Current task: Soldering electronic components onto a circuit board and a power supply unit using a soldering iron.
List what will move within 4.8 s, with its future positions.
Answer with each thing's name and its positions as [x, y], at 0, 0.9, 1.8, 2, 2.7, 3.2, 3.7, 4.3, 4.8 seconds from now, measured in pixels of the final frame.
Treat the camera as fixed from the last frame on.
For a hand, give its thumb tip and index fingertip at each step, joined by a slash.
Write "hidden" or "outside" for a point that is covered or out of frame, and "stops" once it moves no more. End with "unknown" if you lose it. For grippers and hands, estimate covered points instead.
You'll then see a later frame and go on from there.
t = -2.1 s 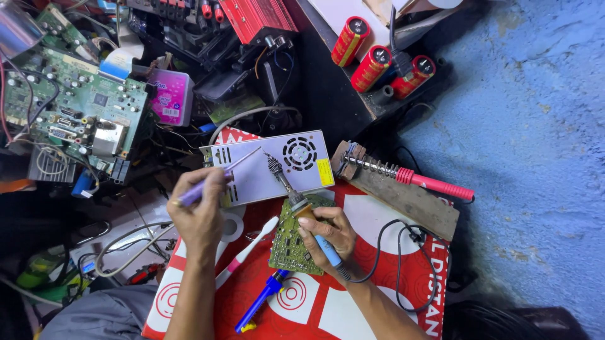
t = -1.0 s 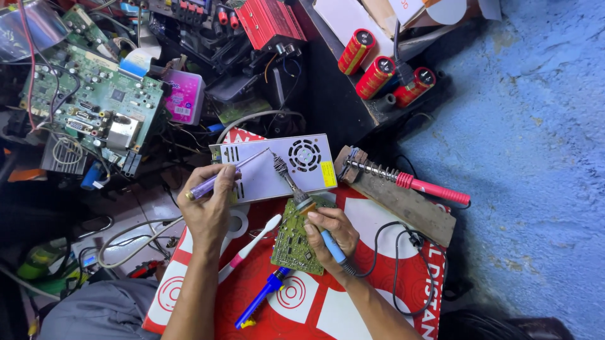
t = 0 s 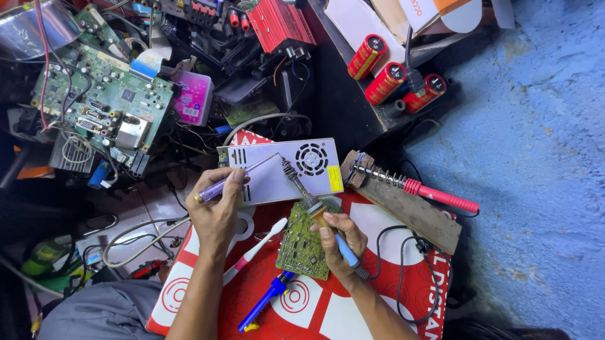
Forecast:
soldering iron with blue and orange handle: [319, 213] [318, 214] [306, 219] stops
left hand: [240, 172]/[239, 172] [237, 169]/[237, 170] [230, 170]/[232, 178] [230, 169]/[232, 176] [227, 168]/[230, 174] stops
right hand: [324, 231]/[323, 222] [321, 232]/[325, 219] [305, 237]/[306, 230] [305, 236]/[306, 229] [304, 235]/[308, 228] [304, 235]/[308, 227] [305, 235]/[307, 225] [304, 236]/[305, 228] [304, 236]/[303, 230]

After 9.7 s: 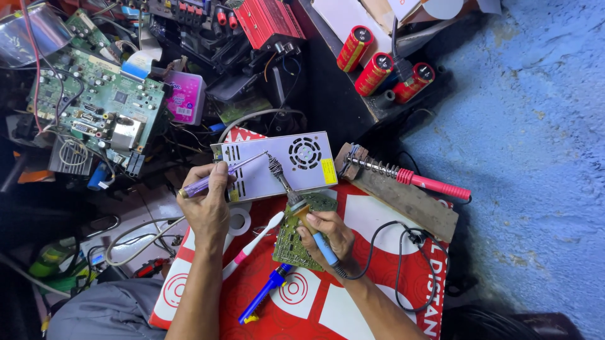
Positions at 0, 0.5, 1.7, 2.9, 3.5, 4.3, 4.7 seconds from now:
right hand: [301, 229]/[307, 216] [301, 229]/[305, 216] [300, 229]/[293, 224] [301, 228]/[293, 224] [301, 228]/[298, 222] [302, 228]/[299, 222] [300, 229]/[293, 224]

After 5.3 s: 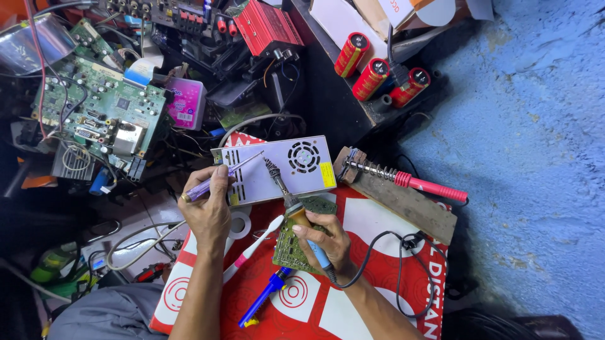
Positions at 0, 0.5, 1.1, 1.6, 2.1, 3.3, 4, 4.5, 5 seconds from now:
soldering iron with blue and orange handle: [298, 216] [300, 214] [301, 215] [310, 210] [314, 208] [306, 215] [321, 213] [327, 207] [327, 208]
left hand: [224, 164]/[224, 170] [221, 165]/[222, 172] [224, 166]/[224, 173] [225, 166]/[225, 170] [231, 167]/[230, 172] [223, 167]/[225, 170] [233, 168]/[233, 172] [236, 169]/[235, 172] [239, 169]/[238, 174]
right hand: [301, 233]/[296, 227] [298, 233]/[301, 222] [300, 232]/[302, 222] [311, 227]/[313, 217] [319, 222]/[319, 211] [301, 230]/[309, 220] [321, 222]/[326, 217] [333, 217]/[334, 208] [333, 214]/[334, 207]

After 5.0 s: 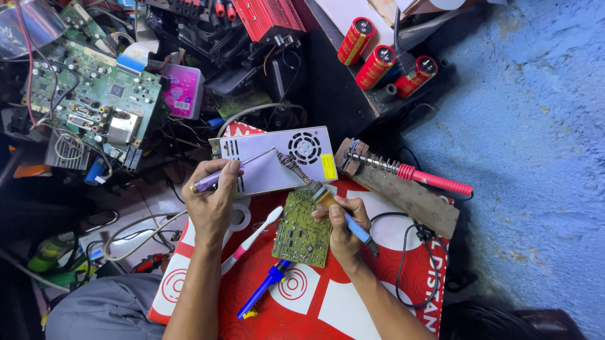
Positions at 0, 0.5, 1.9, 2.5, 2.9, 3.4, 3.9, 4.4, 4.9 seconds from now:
left hand: [237, 160]/[236, 166] [238, 161]/[236, 164] [233, 160]/[234, 166] [234, 160]/[233, 167] [233, 161]/[234, 169] [225, 159]/[227, 166] stops
right hand: [334, 207]/[334, 200] [334, 206]/[334, 200] [330, 208]/[331, 201] [329, 207]/[332, 199] [326, 207]/[329, 200] [319, 214]/[325, 208] stops

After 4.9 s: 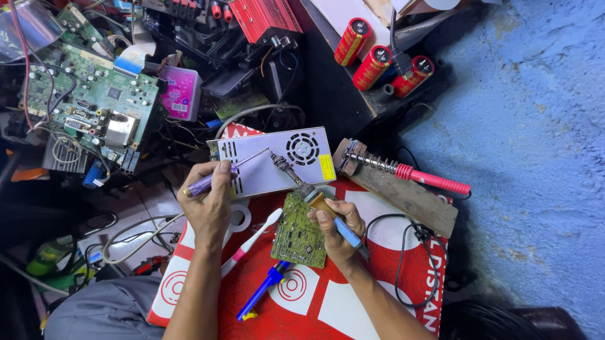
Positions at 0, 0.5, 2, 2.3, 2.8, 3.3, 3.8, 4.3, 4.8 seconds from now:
purple-handled screwdriver: [227, 170] [227, 172] [219, 165] [219, 165] [214, 166] stops
soldering iron with blue and orange handle: [318, 202] [318, 201] [302, 208] [304, 208] [307, 207] [307, 205] [308, 203] [300, 209] [296, 211]
left hand: [225, 159]/[228, 166] [228, 161]/[229, 166] [203, 161]/[217, 155] [200, 164]/[218, 158] [189, 166]/[214, 158] [187, 167]/[213, 159] [195, 163]/[209, 156] [205, 161]/[209, 155] [210, 160]/[211, 158]
right hand: [319, 212]/[323, 205] [319, 212]/[323, 205] [300, 227]/[304, 211] [302, 229]/[309, 209] [305, 228]/[310, 207] [307, 226]/[310, 207] [307, 224]/[315, 205] [298, 228]/[307, 219] [301, 227]/[297, 223]

